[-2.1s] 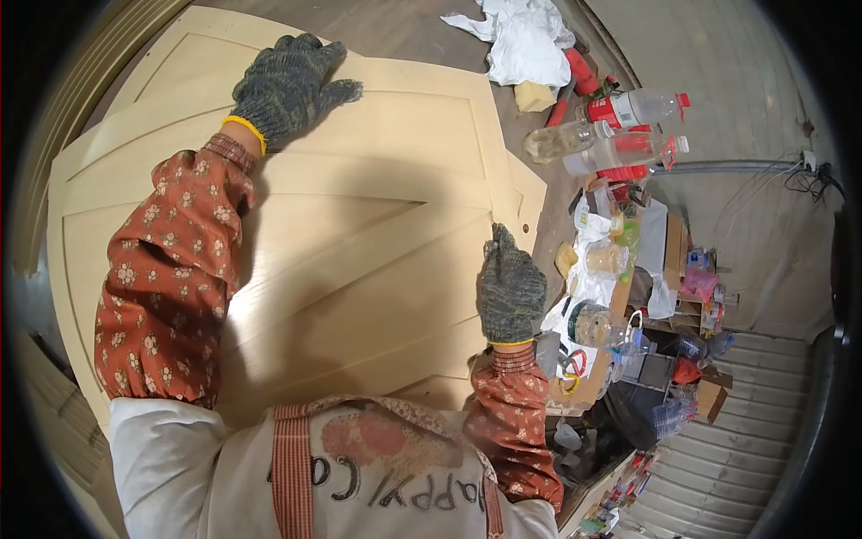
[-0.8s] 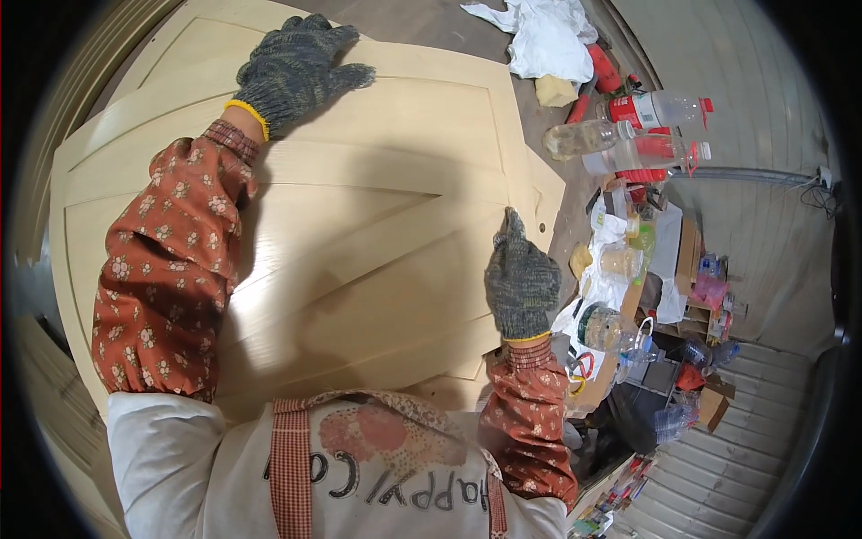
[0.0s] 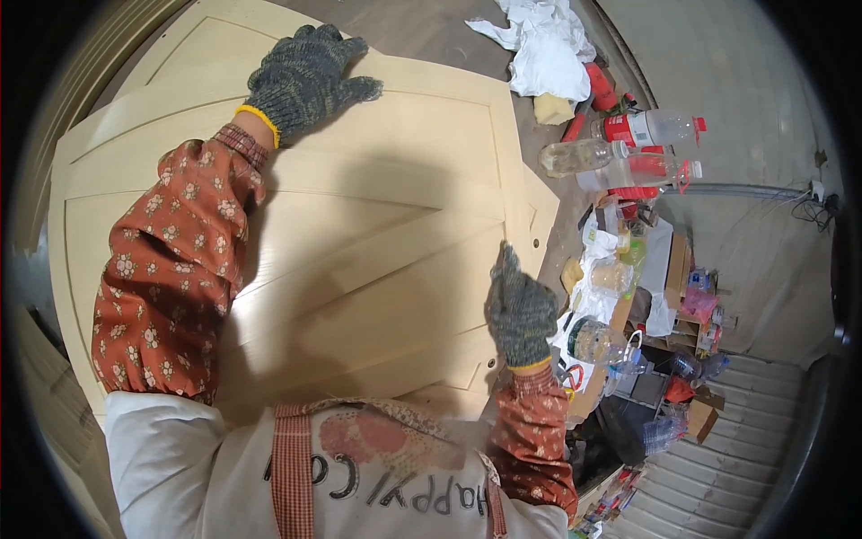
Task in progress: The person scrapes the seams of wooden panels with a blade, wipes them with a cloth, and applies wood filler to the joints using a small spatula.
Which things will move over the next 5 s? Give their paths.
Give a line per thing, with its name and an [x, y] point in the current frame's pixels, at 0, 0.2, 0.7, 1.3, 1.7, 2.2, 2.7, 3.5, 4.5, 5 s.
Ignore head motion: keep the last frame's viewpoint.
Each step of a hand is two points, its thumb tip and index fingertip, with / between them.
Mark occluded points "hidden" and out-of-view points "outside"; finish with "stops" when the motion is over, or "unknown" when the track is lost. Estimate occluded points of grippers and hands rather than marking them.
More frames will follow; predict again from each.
black-handled scraping blade: [505, 243] [508, 260] [505, 265] [507, 233] [493, 251] [529, 265] [493, 249] [506, 263] [540, 275] [527, 264]
small clear bottle of yellowish liquid: [579, 156] [579, 156] [579, 156] [579, 156] [579, 156] [579, 156] [576, 139] [542, 106] [460, 249] [522, 201]
left hand: [370, 82]/[356, 39] [370, 83]/[355, 43] [371, 85]/[355, 43] [371, 81]/[355, 40] [366, 83]/[354, 47] [443, 104]/[454, 55] [556, 165]/[562, 110] [482, 124]/[518, 70] [412, 272]/[406, 209] [466, 218]/[465, 166]
right hand: [497, 271]/[507, 247] [502, 289]/[509, 276] [501, 305]/[512, 290] [498, 272]/[513, 237] [493, 281]/[497, 249] [509, 293]/[527, 260] [477, 299]/[484, 264] [488, 300]/[502, 261] [512, 297]/[554, 277] [495, 293]/[535, 270]

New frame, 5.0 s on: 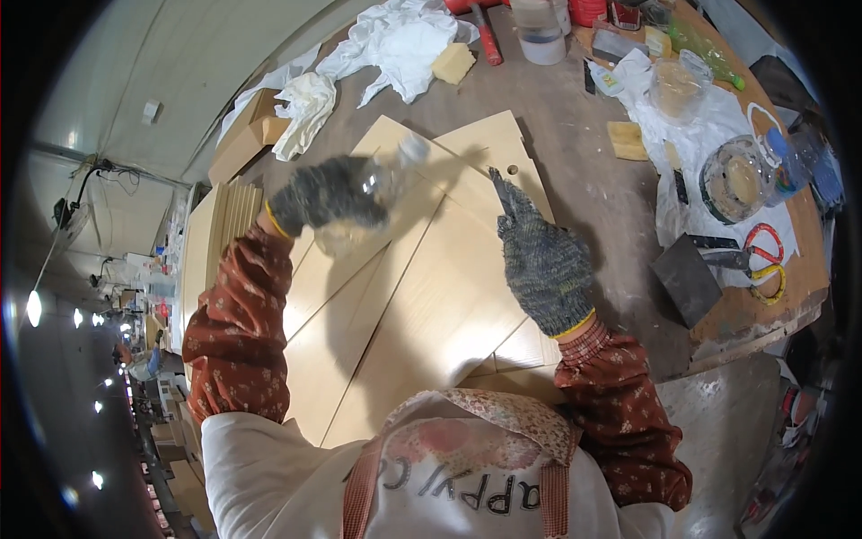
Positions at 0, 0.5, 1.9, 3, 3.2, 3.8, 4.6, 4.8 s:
black-handled scraping blade: [498, 187] [499, 207] [479, 202] [473, 198] [462, 195] [468, 205] [464, 214] [464, 197]
small clear bottle of yellowish liquid: [377, 186] [433, 61] [441, 76] stops
left hand: [380, 223]/[380, 192] [443, 73]/[436, 58] [343, 184]/[337, 189] stops
right hand: [505, 233]/[509, 184] [508, 257]/[508, 223] [497, 223]/[491, 200] [492, 223]/[483, 197] [473, 222]/[459, 192] [488, 228]/[477, 206] [482, 236]/[473, 202] [484, 230]/[472, 197]

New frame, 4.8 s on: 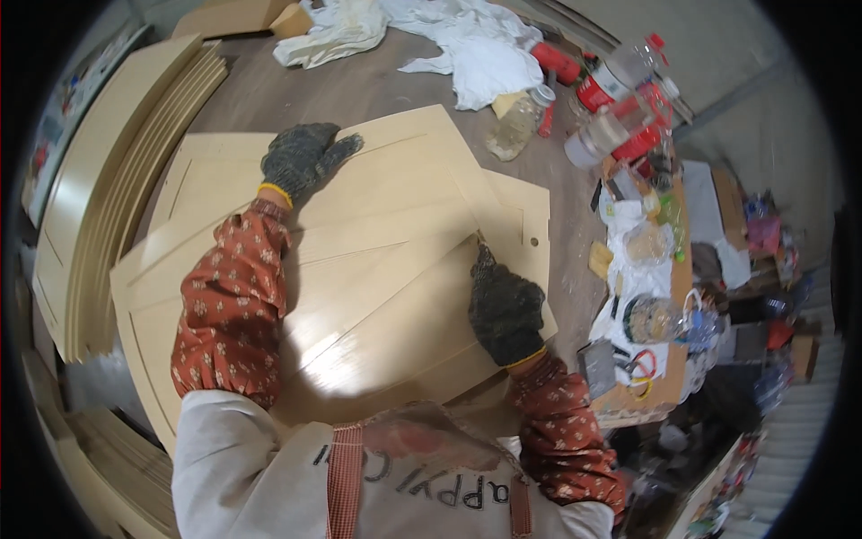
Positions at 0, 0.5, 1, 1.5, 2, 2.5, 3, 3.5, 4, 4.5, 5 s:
black-handled scraping blade: [481, 240] [492, 241] [498, 247] [504, 247] [501, 237] [496, 237] [489, 231] [490, 231] [494, 233] [489, 237] [485, 242]
right hand: [482, 276]/[489, 245] [495, 275]/[498, 254] [501, 275]/[496, 245] [508, 272]/[505, 253] [513, 272]/[505, 244] [504, 259]/[499, 237] [499, 263]/[486, 236] [496, 262]/[489, 233] [494, 265]/[488, 238] stops

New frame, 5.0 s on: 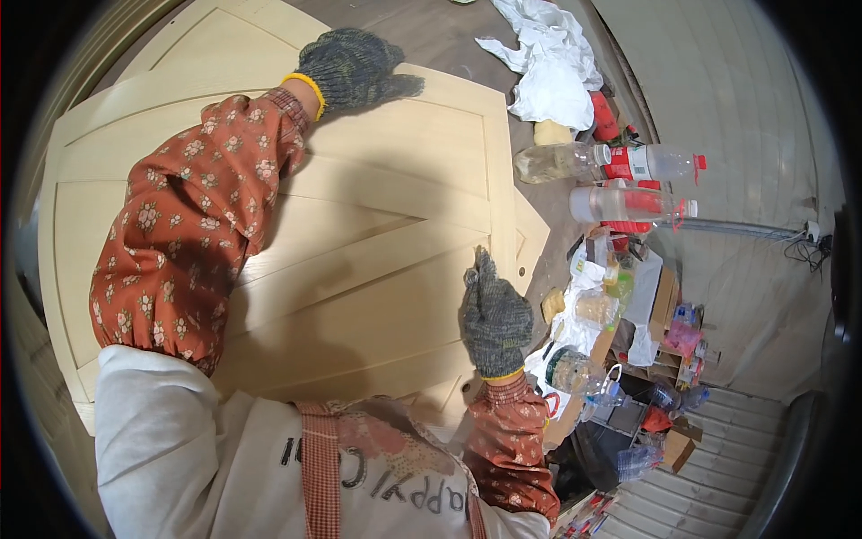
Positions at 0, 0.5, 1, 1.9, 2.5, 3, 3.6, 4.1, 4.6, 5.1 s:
black-handled scraping blade: [481, 251] [481, 262] [492, 270] [496, 267] [494, 250] [490, 253] [494, 243] [492, 236] [479, 240] [528, 289]
right hand: [475, 277]/[484, 249] [479, 291]/[488, 264] [484, 299]/[493, 269] [489, 289]/[495, 270] [487, 280]/[494, 249] [485, 275]/[493, 250] [482, 268]/[493, 240] [483, 264]/[491, 238] [478, 266]/[486, 242] [515, 312]/[520, 288]

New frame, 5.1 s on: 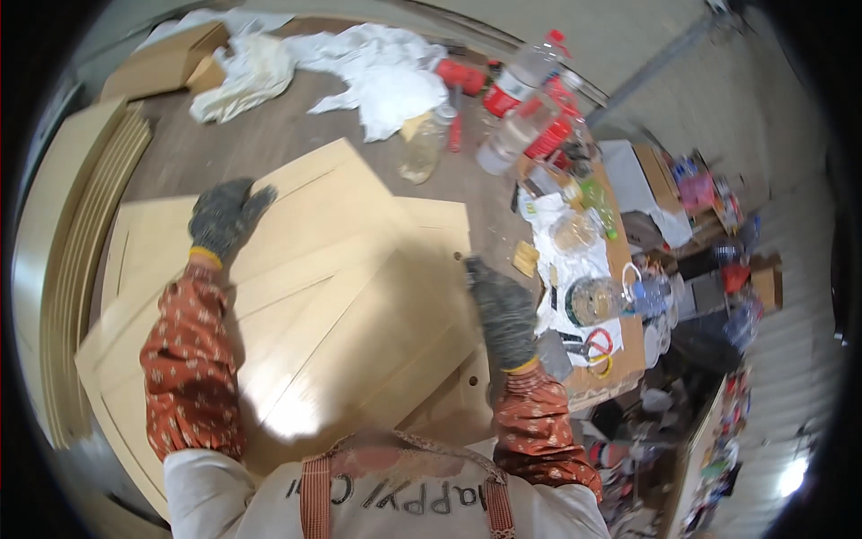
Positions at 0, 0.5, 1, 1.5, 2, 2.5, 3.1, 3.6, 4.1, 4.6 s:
black-handled scraping blade: [470, 267] [541, 340] stops
off-white wiping cloth: [246, 75] [246, 75] [246, 75] [240, 80] [419, 99] [396, 233] [402, 246] [417, 262] [408, 245] [431, 301]
left hand: [270, 191]/[251, 190] [260, 193]/[241, 184] [263, 197]/[243, 197] [273, 197]/[258, 192] [272, 191]/[254, 188] [265, 187]/[247, 182] [325, 254]/[329, 196] [369, 289]/[383, 256] [376, 290]/[390, 259] [385, 327]/[406, 296]
right hand: [478, 291]/[468, 270] [554, 285]/[564, 268] [318, 148]/[316, 118] [247, 125]/[255, 114] [512, 126]/[525, 86] [369, 285]/[373, 275] [401, 293]/[416, 249] [428, 321]/[439, 291] [428, 321]/[441, 295] [431, 323]/[440, 298]

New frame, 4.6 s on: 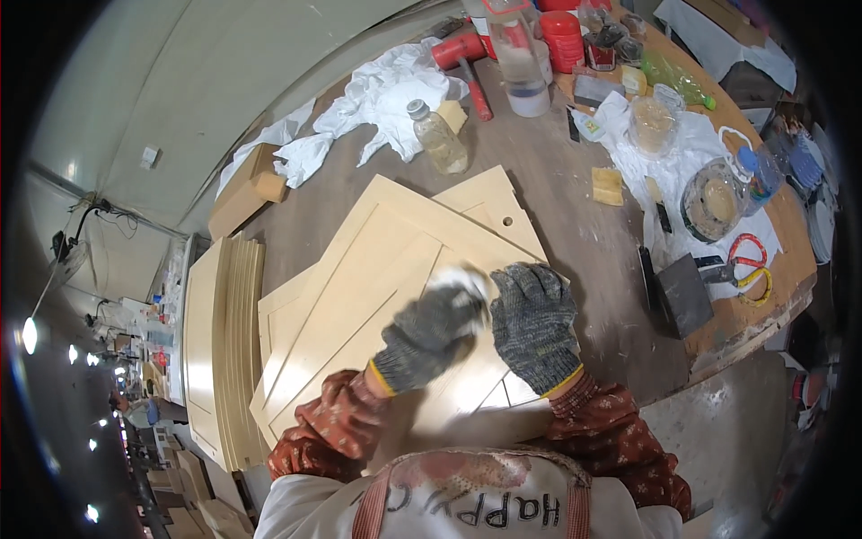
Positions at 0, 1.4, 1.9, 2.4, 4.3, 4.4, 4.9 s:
small clear bottle of yellowish liquid: [439, 139] [439, 139] [434, 131] [368, 261] [283, 217] [291, 224] [299, 237]
off-white wiping cloth: [459, 288] [451, 234] [466, 218] [474, 222] [420, 234] [416, 234] [381, 253]
left hand: [463, 321]/[473, 286] [417, 174]/[383, 146] [455, 143]/[432, 124] [385, 301]/[369, 255] [296, 209]/[294, 204] [304, 215]/[299, 215] [350, 240]/[345, 252]
right hand: [503, 305]/[500, 276] [490, 278]/[481, 239] [496, 268]/[496, 238] [515, 239]/[517, 215] [495, 264]/[487, 234] [496, 268]/[487, 238] [475, 270]/[462, 249]

